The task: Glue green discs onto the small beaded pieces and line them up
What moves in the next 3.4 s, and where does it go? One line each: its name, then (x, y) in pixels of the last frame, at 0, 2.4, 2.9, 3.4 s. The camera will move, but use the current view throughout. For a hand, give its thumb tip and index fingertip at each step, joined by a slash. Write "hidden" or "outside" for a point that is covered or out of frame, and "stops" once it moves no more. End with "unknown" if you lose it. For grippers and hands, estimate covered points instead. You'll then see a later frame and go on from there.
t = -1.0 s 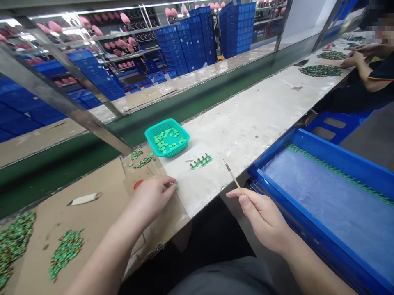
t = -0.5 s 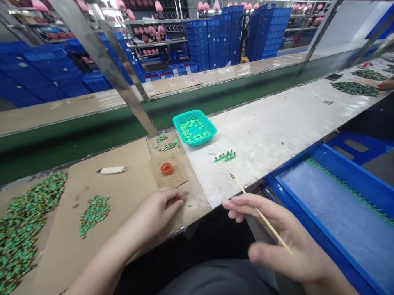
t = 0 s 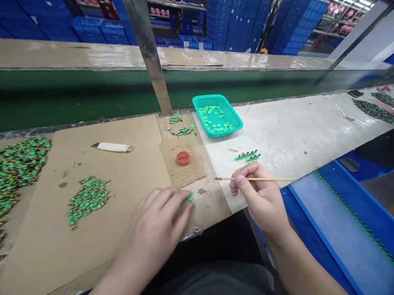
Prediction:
wooden glue stick with needle tip: (254, 179) (213, 173) (215, 199) (216, 198)
left hand: (188, 204)/(191, 198) (183, 230)/(194, 209) (185, 235)/(195, 217) (186, 236)/(194, 218)
right hand: (234, 173)/(234, 180) (191, 173)/(192, 183) (192, 194)/(193, 208) (191, 194)/(192, 206)

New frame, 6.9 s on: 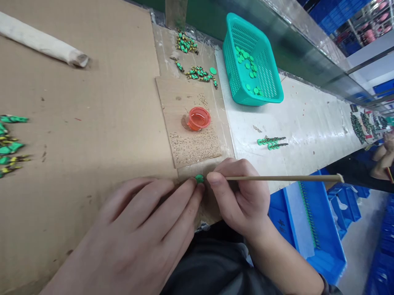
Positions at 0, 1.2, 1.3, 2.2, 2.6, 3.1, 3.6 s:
wooden glue stick with needle tip: (272, 178) (274, 180) (274, 180) (251, 91) (238, 91) (300, 145) (280, 177)
left hand: (183, 225)/(202, 198) (184, 223)/(206, 197) (185, 223)/(205, 197) (185, 216)/(200, 197) (185, 214)/(201, 198) (185, 220)/(202, 196) (185, 225)/(203, 198)
right hand: (206, 177)/(219, 193) (212, 179)/(217, 189) (212, 179)/(217, 189) (205, 97)/(217, 125) (200, 98)/(208, 122) (223, 143)/(232, 164) (210, 175)/(220, 194)

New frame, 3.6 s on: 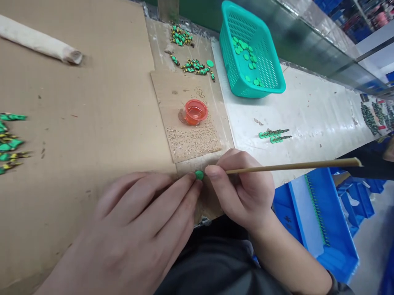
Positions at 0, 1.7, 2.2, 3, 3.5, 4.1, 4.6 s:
wooden glue stick with needle tip: (280, 167) (282, 165) (287, 157) (235, 212) (237, 213) (235, 217) (235, 215)
green disc: (199, 175) hidden (199, 175) (198, 186) stops
right hand: (207, 168)/(218, 188) (207, 171)/(220, 188) (222, 161)/(227, 178) (200, 198)/(191, 203) (204, 199)/(205, 201) stops

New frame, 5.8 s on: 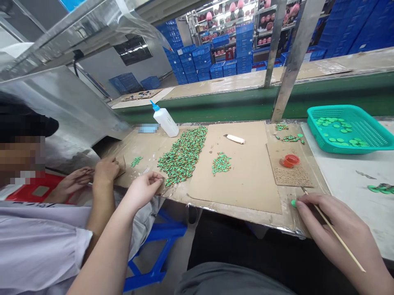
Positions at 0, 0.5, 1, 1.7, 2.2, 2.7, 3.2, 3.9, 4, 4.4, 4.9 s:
wooden glue stick with needle tip: (332, 229) (348, 239) (373, 247) (362, 239) (343, 200) (343, 188) (352, 192) (356, 191) (358, 193) (360, 188) (369, 188)
small green and gold beaded piece: hidden (221, 184) (304, 210) (295, 209) (275, 188) (292, 190) (297, 192) (300, 193) stops
left hand: (166, 176)/(162, 175) (225, 187)/(220, 183) (314, 213)/(303, 216) (295, 210)/(286, 209) (281, 184)/(266, 187) (291, 186)/(287, 189) (292, 190)/(295, 193) (296, 193)/(300, 194) (297, 194)/(300, 195) (299, 193)/(296, 193) (299, 191)/(297, 191)
right hand: (301, 205)/(301, 207) (308, 204)/(300, 207) (317, 207)/(292, 225) (292, 211)/(297, 223) (344, 197)/(327, 185) (330, 194)/(332, 204) (329, 196)/(335, 205) (328, 196)/(338, 210) (328, 197)/(338, 211) (325, 198)/(331, 206) (326, 197)/(340, 212)

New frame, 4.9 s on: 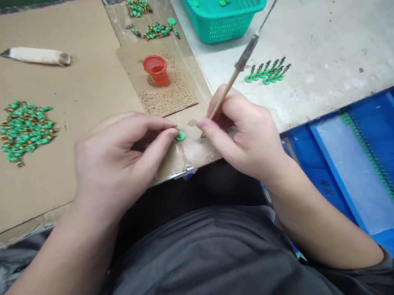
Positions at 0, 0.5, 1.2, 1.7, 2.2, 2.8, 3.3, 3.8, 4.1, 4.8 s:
wooden glue stick with needle tip: (231, 82) (226, 89) (205, 88) (198, 97) (216, 73) (202, 67) (195, 79) (203, 78) (251, 84) (239, 97)
green disc: (180, 136) (180, 136) (183, 140) (183, 138) (182, 135) (183, 138) (184, 140) (184, 138) (182, 136) (163, 169)
small green and gold beaded piece: (179, 130) (179, 133) hidden hidden (178, 133) (179, 135) (179, 136) (180, 134) (178, 133) (120, 155)
left hand: (172, 128)/(174, 130) (174, 133)/(178, 136) (169, 131)/(179, 131) (166, 133)/(178, 137) (172, 133)/(180, 134) (176, 137)/(178, 136) (175, 136)/(174, 142) (171, 137)/(175, 140) (171, 137)/(177, 134) unknown
right hand: (196, 122)/(213, 134) (193, 127)/(203, 138) (168, 124)/(183, 141) (161, 128)/(168, 135) (170, 111)/(195, 131) (168, 117)/(189, 133) (164, 122)/(179, 136) (173, 114)/(194, 132) (207, 102)/(220, 122) (203, 109)/(212, 131)

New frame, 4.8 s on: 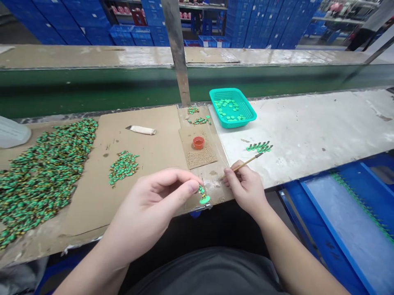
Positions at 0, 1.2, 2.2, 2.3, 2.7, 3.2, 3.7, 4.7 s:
wooden glue stick with needle tip: (244, 165) (245, 163) (236, 166) (236, 167) (239, 168) (251, 163) (261, 171) (294, 195)
green disc: (205, 200) (210, 181) (211, 184) (211, 184) (210, 185) (210, 182) (214, 186) (261, 149)
small green and gold beaded piece: (202, 191) (209, 179) hidden hidden hidden (208, 181) (213, 182) (262, 145)
left hand: (200, 181)/(199, 197) (206, 184)/(207, 179) (206, 182)/(209, 183) (207, 181)/(209, 183) (206, 181)/(207, 185) (206, 183)/(207, 182) (216, 180)/(210, 182) (263, 145)/(257, 149)
right hand: (224, 168)/(227, 180) (220, 178)/(224, 183) (208, 179)/(216, 188) (207, 180)/(216, 188) (206, 180)/(217, 190) (220, 172)/(227, 182) (236, 176)/(239, 185) (276, 192)/(274, 202)

